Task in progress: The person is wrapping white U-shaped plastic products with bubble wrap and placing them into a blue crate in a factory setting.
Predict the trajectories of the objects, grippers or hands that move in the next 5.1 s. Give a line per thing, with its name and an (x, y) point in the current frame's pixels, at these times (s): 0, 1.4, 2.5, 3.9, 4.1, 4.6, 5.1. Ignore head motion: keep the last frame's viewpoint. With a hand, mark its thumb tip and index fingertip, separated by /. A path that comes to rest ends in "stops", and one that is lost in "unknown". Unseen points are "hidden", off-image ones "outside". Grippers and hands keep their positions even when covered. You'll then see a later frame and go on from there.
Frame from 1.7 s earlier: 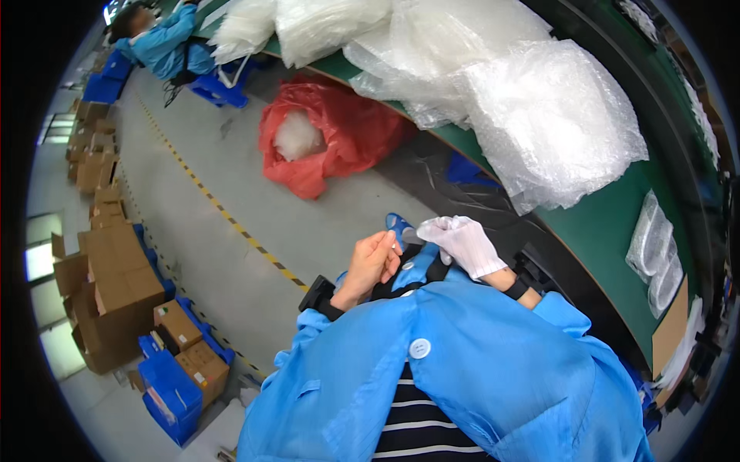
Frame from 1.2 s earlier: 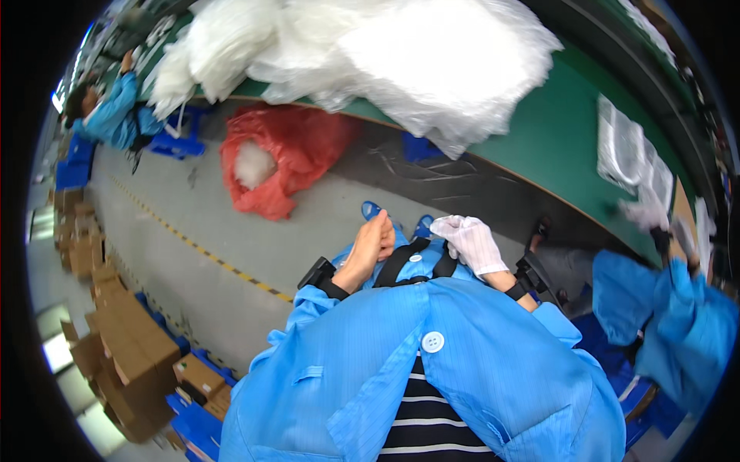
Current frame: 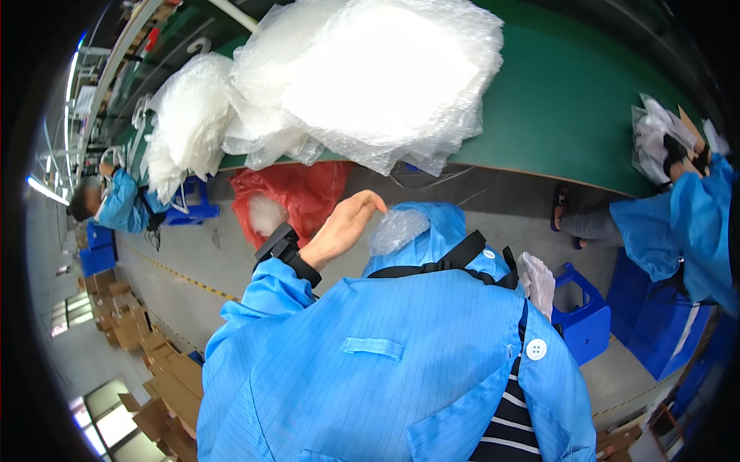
small clear bubble wrap scrap: (395, 231) (560, 198) (552, 283) (507, 303) (530, 297) (462, 249) (491, 343)
left hand: (380, 207)/(382, 210) (573, 263)/(565, 258) (504, 295)/(528, 299) (529, 312)/(530, 313) (541, 302)/(535, 290) (467, 247)/(470, 239) (464, 245)/(478, 240)
right hand: (524, 256)/(522, 260) (591, 238)/(599, 235) (563, 321)/(564, 322) (542, 271)/(552, 262) (549, 273)/(548, 272) (486, 253)/(484, 241) (452, 261)/(457, 233)

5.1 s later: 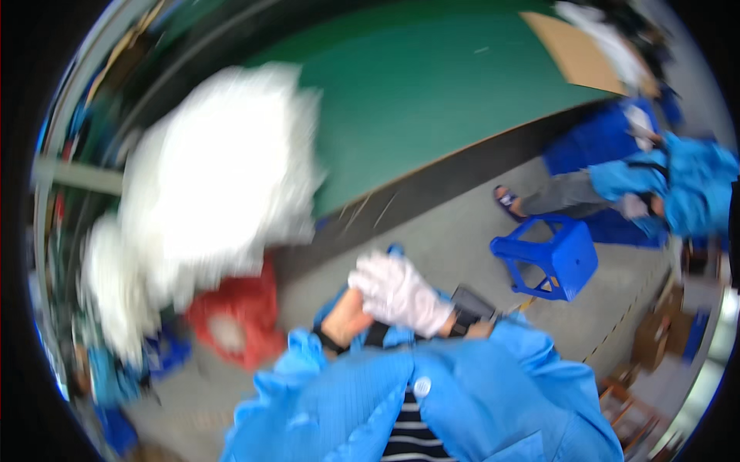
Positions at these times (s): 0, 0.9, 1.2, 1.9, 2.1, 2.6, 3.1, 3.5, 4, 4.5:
small clear bubble wrap scrap: (470, 339) (554, 390) (579, 369) (647, 317) (663, 311) (678, 232) (657, 162) (615, 84) hidden hidden
left hand: (379, 280)/(392, 266) (552, 386)/(550, 384) (577, 373)/(573, 371) (658, 310)/(650, 307) (667, 283)/(662, 282) (667, 192)/(666, 186) (649, 158)/(648, 149) (658, 162)/(656, 155) (659, 162)/(656, 155) (655, 154)/(652, 148)
right hand: (373, 302)/(361, 278) (552, 396)/(560, 393) (577, 373)/(583, 368) (648, 315)/(649, 313) (665, 306)/(666, 305) (678, 233)/(677, 229) (658, 163)/(656, 158) (618, 79)/(613, 76) (594, 64)/(591, 60) (653, 172)/(651, 174)

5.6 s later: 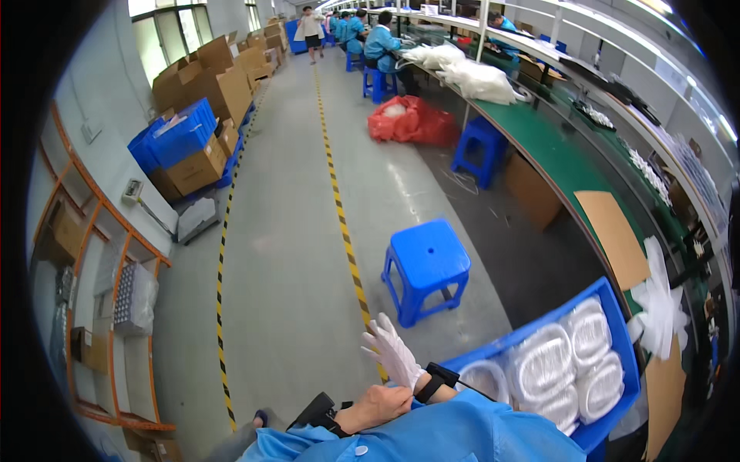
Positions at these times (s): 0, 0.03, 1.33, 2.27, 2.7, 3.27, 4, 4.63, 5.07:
white U-shaped plastic product: hidden hidden (527, 96) (527, 96) (527, 96) (527, 96) (561, 139) (552, 110) (537, 90)
left hand: (407, 397)/(398, 396) (407, 386)/(398, 385) (316, 166)/(318, 171) (409, 107)/(406, 111) (420, 113)/(420, 117) (431, 114)/(433, 117) (487, 90)/(487, 89) (485, 77)/(482, 80) (491, 72)/(489, 75)
right hand: (380, 333)/(376, 321) (378, 323)/(372, 312) (418, 178)/(416, 184) (459, 137)/(459, 139) (476, 136)/(480, 142) (497, 111)/(496, 119) (563, 149)/(565, 157) (559, 134)/(557, 135) (549, 110)/(546, 110)

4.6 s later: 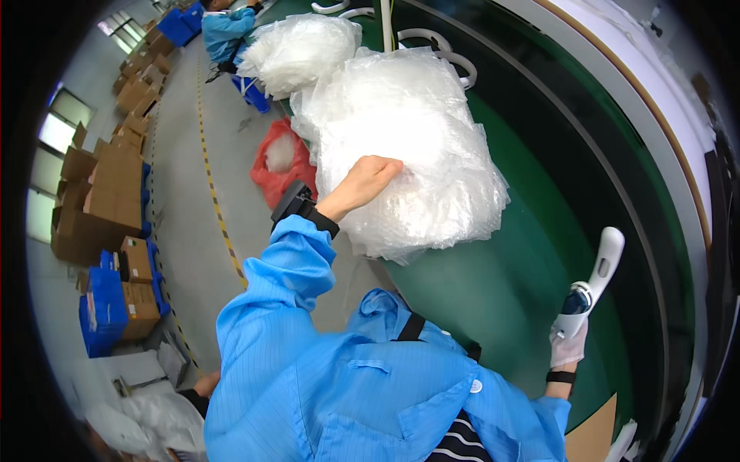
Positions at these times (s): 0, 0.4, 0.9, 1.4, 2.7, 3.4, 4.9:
white U-shaped plastic product: (590, 289) (575, 294) (546, 287) (446, 291) (459, 205) (549, 272) hidden
white U-shaped plastic product: (460, 68) (460, 68) (460, 68) (460, 68) (460, 68) (460, 68) (548, 179)
clear bubble wrap bag: (407, 185) (415, 185) (412, 187) (414, 174) (455, 169) (544, 272) hidden
left hand: (401, 168)/(397, 173) (421, 165)/(414, 176) (398, 200)/(405, 186) (415, 121)/(417, 117) (430, 228)/(440, 223) (462, 233)/(476, 219) (399, 186)/(398, 178)
right hand: (581, 314)/(578, 307) (580, 309)/(573, 309) (565, 298)/(569, 291) (482, 291)/(487, 287) (448, 243)/(448, 240) (527, 299)/(527, 281) (566, 180)/(567, 189)

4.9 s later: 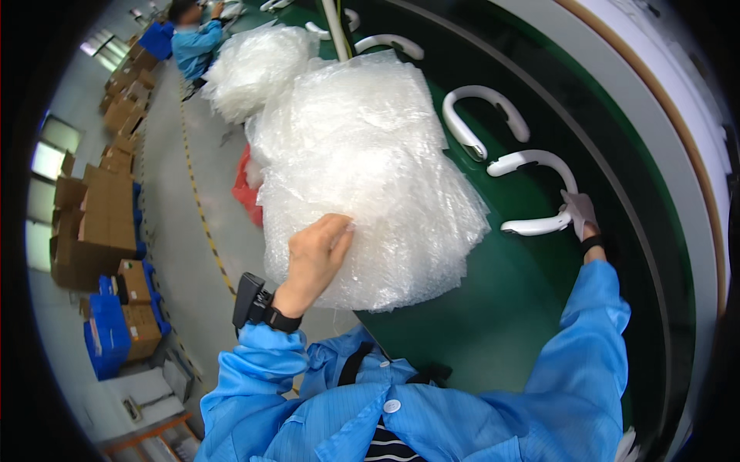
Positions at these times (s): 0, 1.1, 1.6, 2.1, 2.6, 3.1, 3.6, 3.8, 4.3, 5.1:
white U-shaped plastic product: (540, 194) (411, 360) (409, 294) (424, 247) (557, 394) (560, 434) hidden hidden hidden (540, 452)
white U-shaped plastic product: (483, 118) (483, 118) (483, 118) (483, 118) (483, 118) (483, 118) (483, 118) (574, 228) outside outside
clear bubble wrap bag: (376, 231) (344, 284) (358, 264) (428, 244) (550, 371) (562, 428) hidden hidden hidden (540, 451)
clear bubble wrap bag: hidden hidden hidden hidden hidden hidden hidden (362, 242) (417, 223) (375, 235)
left hand: (350, 233)/(349, 222) (335, 239)/(343, 219) (333, 258)/(342, 243) (416, 333)/(449, 323) (446, 403)/(470, 404) (418, 328)/(433, 311) (347, 302)/(348, 286) (355, 293)/(351, 290) (448, 219)/(439, 205) (366, 269)/(370, 226)
right hand: (562, 192)/(563, 202) (468, 344)/(469, 342) (436, 304)/(439, 306) (432, 295)/(434, 288) (531, 407)/(533, 398) (556, 449)/(550, 445) (547, 227)/(564, 220) (535, 208)/(550, 206) (575, 316)/(600, 316) (546, 369)/(549, 359)

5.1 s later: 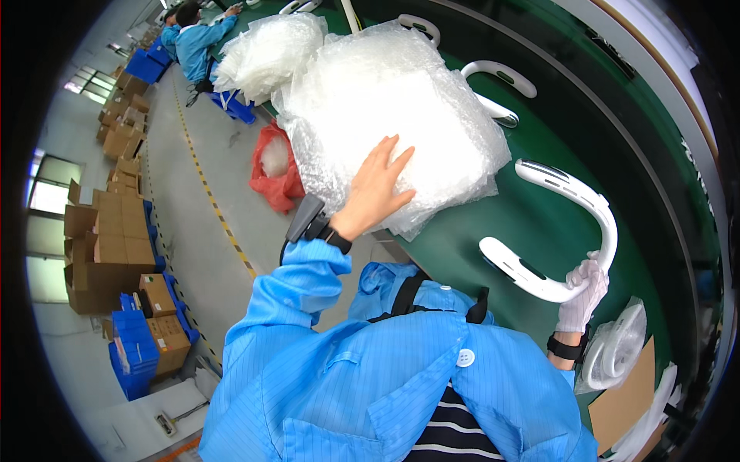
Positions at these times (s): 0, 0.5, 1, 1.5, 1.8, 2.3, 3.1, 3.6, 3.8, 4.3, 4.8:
white U-shaped plastic product: (561, 233) (517, 245) (406, 254) (406, 225) (377, 197) (423, 170) (618, 382) hidden hidden hidden (619, 372)
white U-shaped plastic product: (496, 91) (496, 91) (496, 91) (496, 91) (496, 91) (496, 91) (496, 91) (496, 91) (609, 180) (634, 327) (529, 283)
clear bubble wrap bag: (416, 156) (400, 165) (394, 166) (389, 167) (372, 157) (420, 165) (620, 378) hidden hidden hidden (621, 368)
left hand: (411, 191)/(411, 147) (372, 169)/(372, 163) (345, 177)/(350, 173) (345, 183)/(354, 177) (370, 181)/(389, 173) (464, 275)/(481, 272) (461, 228)/(477, 199) (424, 241)/(420, 204) (422, 243)/(422, 218) (381, 227)/(381, 213) (403, 203)/(407, 159)
right hand: (592, 261)/(592, 253) (561, 262)/(557, 251) (446, 284)/(446, 286) (424, 263)/(428, 261) (395, 237)/(404, 238) (431, 251)/(429, 238) (615, 386)/(623, 390) (617, 240)/(621, 238) (556, 168)/(570, 171) (622, 258)/(633, 250) (589, 279)/(596, 262)

